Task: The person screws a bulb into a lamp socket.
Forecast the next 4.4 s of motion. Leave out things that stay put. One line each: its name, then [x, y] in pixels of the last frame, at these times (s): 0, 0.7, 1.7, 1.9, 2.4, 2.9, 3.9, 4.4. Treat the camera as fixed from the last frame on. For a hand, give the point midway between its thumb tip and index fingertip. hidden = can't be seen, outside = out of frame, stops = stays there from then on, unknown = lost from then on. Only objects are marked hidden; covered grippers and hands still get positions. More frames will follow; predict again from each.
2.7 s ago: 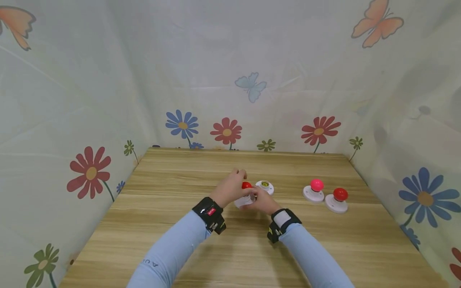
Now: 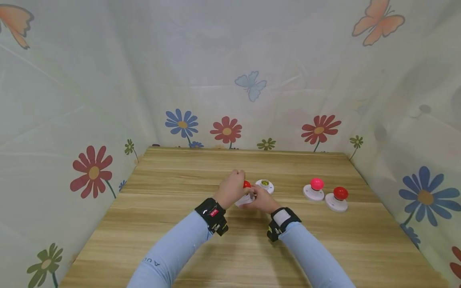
left hand: [251, 184] [253, 183] [250, 185] [251, 183] [252, 186] [253, 187] [212, 170] [204, 192]

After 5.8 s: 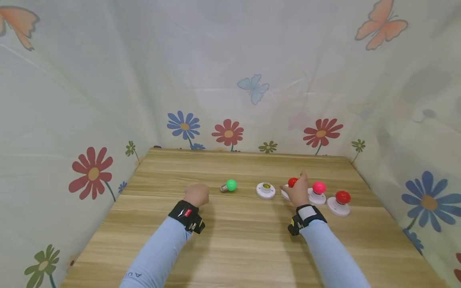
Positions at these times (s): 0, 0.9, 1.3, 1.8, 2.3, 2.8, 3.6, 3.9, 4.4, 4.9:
white lamp socket: [266, 190] [266, 190] [266, 190] [264, 189] [258, 184] [245, 199] [244, 201] stops
green light bulb: [230, 186] [230, 186] [230, 186] [230, 186] [230, 186] [230, 186] [233, 187] [229, 189] [245, 178] [245, 191]
left hand: [209, 198] [209, 202] [209, 203] [209, 203] [213, 203] [214, 203] [237, 185] [235, 186] [253, 177] [253, 189]
right hand: [294, 177] [279, 213] [267, 183] [265, 187] [256, 184] [244, 199] stops

